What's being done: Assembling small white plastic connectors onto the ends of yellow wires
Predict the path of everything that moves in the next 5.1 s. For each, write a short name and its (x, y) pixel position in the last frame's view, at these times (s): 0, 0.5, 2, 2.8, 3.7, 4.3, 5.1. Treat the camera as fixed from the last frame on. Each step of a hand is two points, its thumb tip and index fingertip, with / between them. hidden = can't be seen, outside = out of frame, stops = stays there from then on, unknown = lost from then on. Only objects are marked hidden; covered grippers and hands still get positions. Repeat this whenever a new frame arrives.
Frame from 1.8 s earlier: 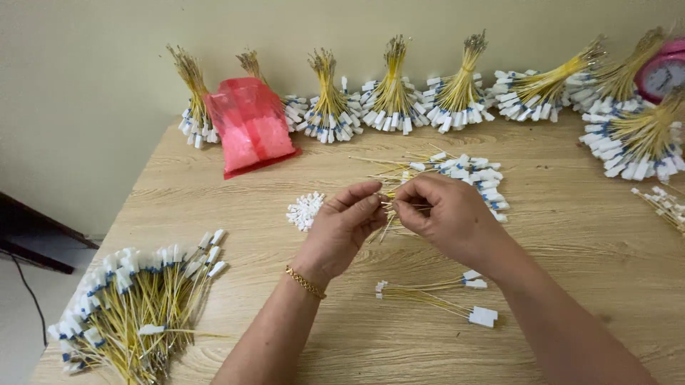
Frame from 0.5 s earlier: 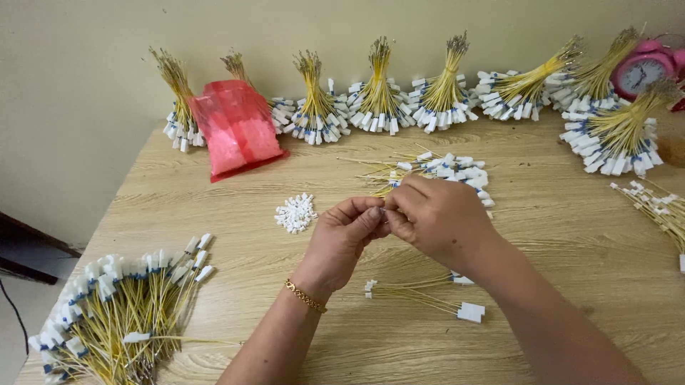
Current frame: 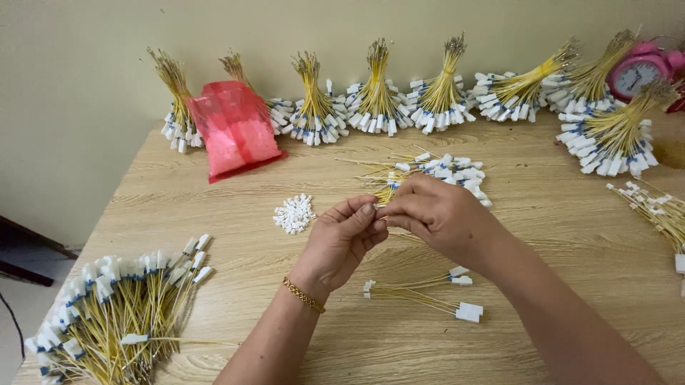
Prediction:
yellow wire with white and blue plug: (420, 217) (424, 218) (415, 282) (410, 274) stops
yellow wire with white and blue plug: hidden hidden (428, 242) (436, 243) (409, 233) (414, 231) (421, 233)
small white plastic connector: (376, 210) (383, 211) (367, 269) stops
left hand: (367, 208)/(374, 201) (375, 212)/(380, 205) (362, 272)/(366, 266) (396, 250)/(399, 251) (373, 234)/(378, 246) (376, 245)/(376, 248) (322, 210)/(321, 208)
right hand: (385, 216)/(384, 214) (399, 208)/(401, 215) (455, 259)/(460, 245) (473, 243)/(473, 239) (386, 239)/(385, 246) (387, 236)/(387, 239) (392, 234)/(389, 233)

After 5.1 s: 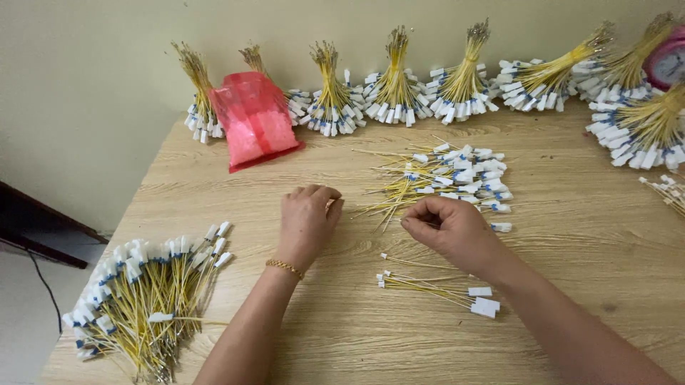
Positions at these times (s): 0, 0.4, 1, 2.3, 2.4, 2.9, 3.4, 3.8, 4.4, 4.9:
left hand: (339, 200)/(338, 198) (383, 224)/(386, 213) (383, 223)/(393, 216) (377, 216)/(388, 217) (373, 216)/(386, 219) (375, 217)/(385, 217) (378, 221)/(390, 218) (377, 221)/(387, 216) (383, 223)/(392, 221) (382, 224)/(393, 221)
right hand: (409, 225)/(406, 223) (401, 227)/(400, 226) (405, 219)/(402, 224) (397, 230)/(391, 225) (397, 230)/(393, 224) (402, 223)/(403, 220) (404, 221)/(401, 224) (403, 221)/(401, 219) (405, 223)/(405, 225) (403, 223)/(405, 229)

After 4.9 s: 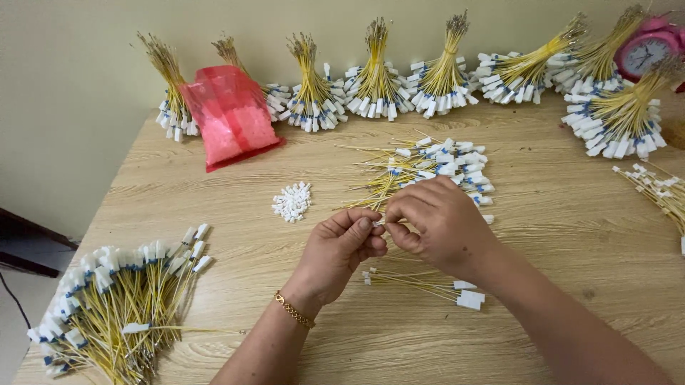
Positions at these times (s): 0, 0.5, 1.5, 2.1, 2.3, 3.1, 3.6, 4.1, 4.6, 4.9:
yellow wire with white and blue plug: (416, 226) (416, 227) (417, 259) hidden hidden hidden hidden hidden hidden hidden
yellow wire with white and blue plug: hidden hidden (436, 211) (426, 210) (413, 214) (429, 222) (411, 221) (411, 213) (414, 212) (418, 211)
small white plastic connector: (376, 224) (376, 223) (380, 254) hidden hidden hidden (369, 259) stops
left hand: (367, 220)/(378, 217) (368, 220)/(377, 216) (376, 255)/(380, 252) (414, 232)/(413, 211) (442, 222)/(444, 205) (382, 225)/(384, 229) (333, 216)/(332, 213) (302, 218)/(300, 218) (322, 208)/(322, 206) (351, 200)/(351, 194)
right hand: (388, 218)/(390, 224) (388, 216)/(392, 221) (474, 214)/(474, 204) (456, 210)/(456, 208) (437, 211)/(431, 211) (396, 218)/(390, 222) (391, 207)/(396, 214) (381, 211)/(380, 214) stops

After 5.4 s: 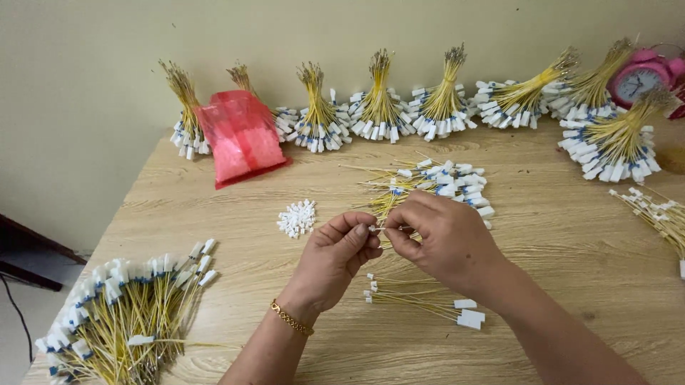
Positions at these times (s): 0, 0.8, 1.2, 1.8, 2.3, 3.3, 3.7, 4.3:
yellow wire with white and blue plug: (415, 232) (415, 234) (409, 232) (410, 232) (411, 233) (413, 244) (419, 282) hidden
small white plastic connector: (372, 228) (375, 232) (368, 229) (370, 230) (373, 231) (378, 245) (379, 281) hidden
left hand: (364, 227)/(373, 222) (366, 230)/(374, 226) (358, 225)/(367, 223) (360, 227)/(369, 224) (364, 230)/(372, 226) (374, 235)/(379, 231) (371, 282)/(378, 282) (407, 245)/(402, 222)
right hand: (390, 225)/(393, 232) (389, 225)/(392, 232) (380, 233)/(373, 231) (386, 229)/(388, 234) (386, 227)/(391, 235) (404, 226)/(403, 228) (461, 247)/(465, 237) (436, 241)/(439, 230)

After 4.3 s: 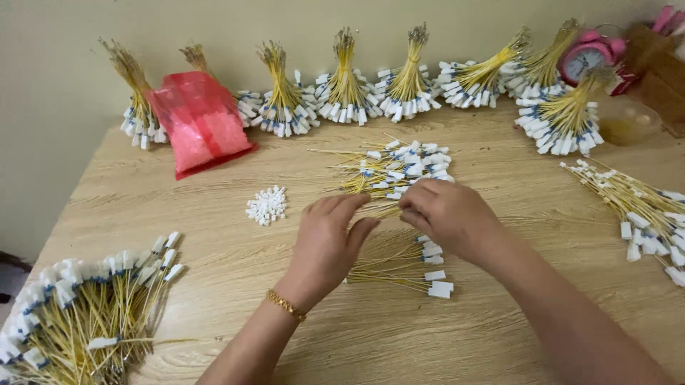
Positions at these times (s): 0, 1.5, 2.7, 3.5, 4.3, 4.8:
left hand: (377, 221)/(371, 199) (343, 230)/(340, 225) (348, 206)/(350, 199) (331, 206)/(332, 194) (334, 212)/(337, 200) (336, 214)/(336, 203)
right hand: (405, 216)/(407, 206) (351, 224)/(350, 224) (356, 202)/(353, 204) (354, 199)/(355, 210) (351, 204)/(359, 214) (351, 203)/(359, 215)

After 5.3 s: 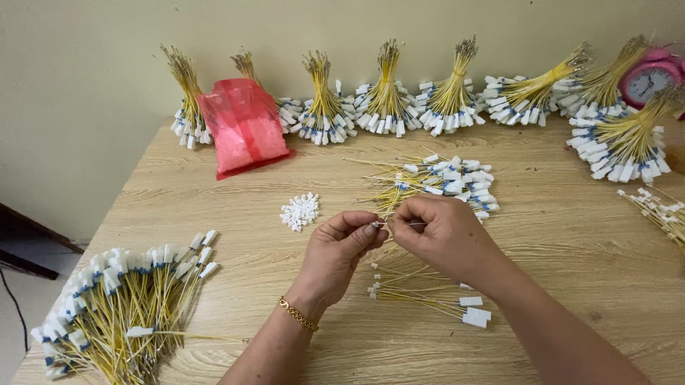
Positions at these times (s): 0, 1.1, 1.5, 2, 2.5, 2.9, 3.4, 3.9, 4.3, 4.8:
yellow wire with white and blue plug: (420, 224) (417, 222) (418, 224) (417, 226) (416, 230) (429, 260) (420, 266) stops
yellow wire with white and blue plug: hidden hidden hidden hidden hidden (433, 222) (431, 218) (370, 235) (398, 216) (401, 213)
small white plastic connector: (377, 225) (376, 222) (377, 222) (381, 224) (379, 226) (401, 267) (377, 263) stops
left hand: (373, 229)/(374, 218) (368, 225)/(370, 215) (370, 226)/(372, 217) (375, 226)/(377, 218) (374, 228)/(378, 220) (398, 270)/(405, 269) (383, 237)/(385, 229) (388, 239)/(388, 231) (365, 230)/(375, 229) (360, 226)/(363, 238)
right hand: (393, 221)/(399, 233) (388, 222)/(389, 231) (387, 218)/(393, 228) (385, 220)/(393, 229) (388, 223)/(394, 230) (474, 227)/(475, 218) (471, 222)/(475, 213) (409, 237)/(406, 232) (438, 209)/(438, 208) (449, 210)/(449, 202)

